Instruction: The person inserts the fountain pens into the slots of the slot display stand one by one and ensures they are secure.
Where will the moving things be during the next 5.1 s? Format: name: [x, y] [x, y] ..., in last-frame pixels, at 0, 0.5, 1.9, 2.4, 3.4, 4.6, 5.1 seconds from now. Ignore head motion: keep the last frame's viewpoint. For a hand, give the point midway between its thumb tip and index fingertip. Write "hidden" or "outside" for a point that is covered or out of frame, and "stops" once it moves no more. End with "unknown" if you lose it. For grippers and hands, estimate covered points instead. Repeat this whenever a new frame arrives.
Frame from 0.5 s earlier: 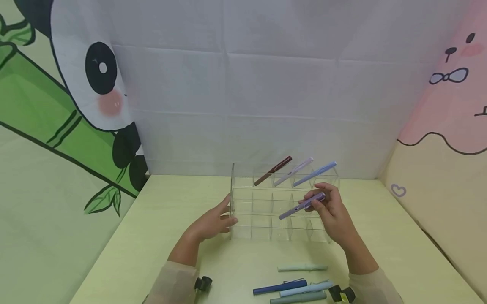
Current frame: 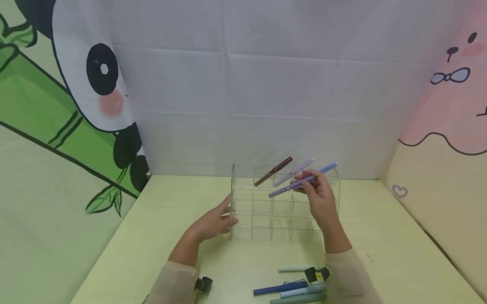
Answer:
purple fountain pen: [292, 187] [278, 194] [274, 199] stops
mint green fountain pen: [301, 269] [301, 269] [301, 269] [301, 269] [301, 269] [309, 251] [303, 237]
right hand: [296, 176] [284, 177] [280, 189] [280, 190] [294, 217] [306, 244] [293, 233]

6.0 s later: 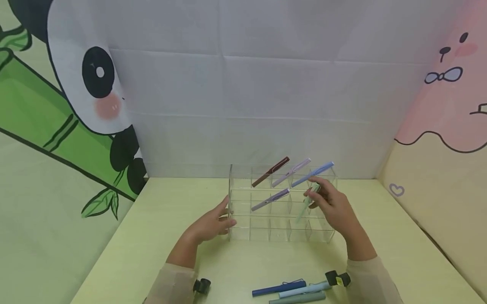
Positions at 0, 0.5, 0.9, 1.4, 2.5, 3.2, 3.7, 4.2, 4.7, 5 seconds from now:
mint green fountain pen: [307, 202] [305, 186] [293, 193] [292, 193] [290, 198] [290, 201] [290, 198] stops
right hand: [301, 187] [309, 175] [297, 179] [296, 181] [294, 185] [296, 191] [295, 188] [312, 190] [285, 283] [287, 286]

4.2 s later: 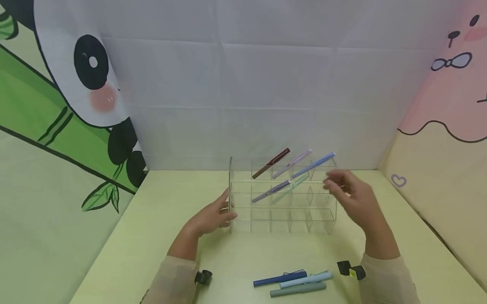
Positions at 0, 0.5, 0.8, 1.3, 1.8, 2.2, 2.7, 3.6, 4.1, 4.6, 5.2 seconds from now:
dark blue fountain pen: [280, 279] [280, 279] [279, 280] [281, 264] [298, 242] [297, 233] [297, 233] [324, 179] [318, 181] [310, 187] [310, 189]
right hand: [314, 183] [286, 275] [288, 278] [290, 265] [293, 236] [284, 224] [284, 222] [330, 165] [324, 168] [313, 174] [315, 176]

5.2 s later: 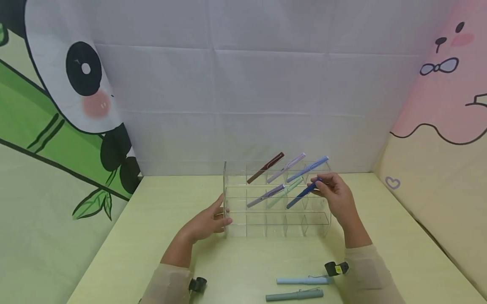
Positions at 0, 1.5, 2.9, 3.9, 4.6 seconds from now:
light blue fountain pen: [304, 280] [304, 280] [302, 266] [287, 236] [283, 230]
right hand: [309, 180] [323, 180] [314, 262] [277, 226] [270, 219]

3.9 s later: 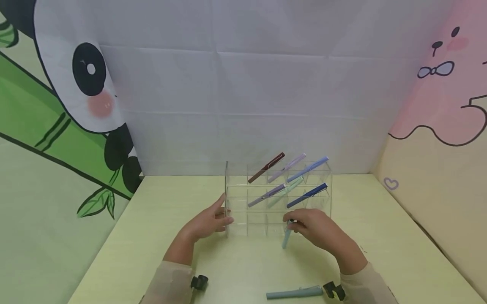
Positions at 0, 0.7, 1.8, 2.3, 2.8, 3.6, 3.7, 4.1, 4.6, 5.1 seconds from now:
light blue fountain pen: [288, 234] [284, 228] [262, 214] [264, 216] [265, 218] [267, 221] stops
right hand: [278, 224] [271, 217] [258, 202] [260, 206] [263, 208] [266, 216] [266, 216] [266, 217] [273, 206] [293, 275]

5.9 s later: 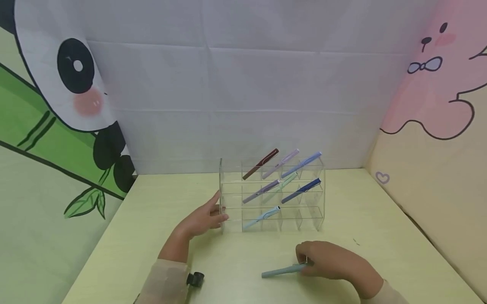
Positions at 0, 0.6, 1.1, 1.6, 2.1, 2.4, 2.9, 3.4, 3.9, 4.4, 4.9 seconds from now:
gray-green fountain pen: [288, 270] [287, 235] [285, 236] [285, 236] [291, 234] [298, 213] [296, 207] [292, 211] [285, 216] stops
right hand: [294, 268] [277, 230] [276, 228] [275, 229] [280, 223] [293, 207] [293, 203] [290, 208] [283, 212] stops

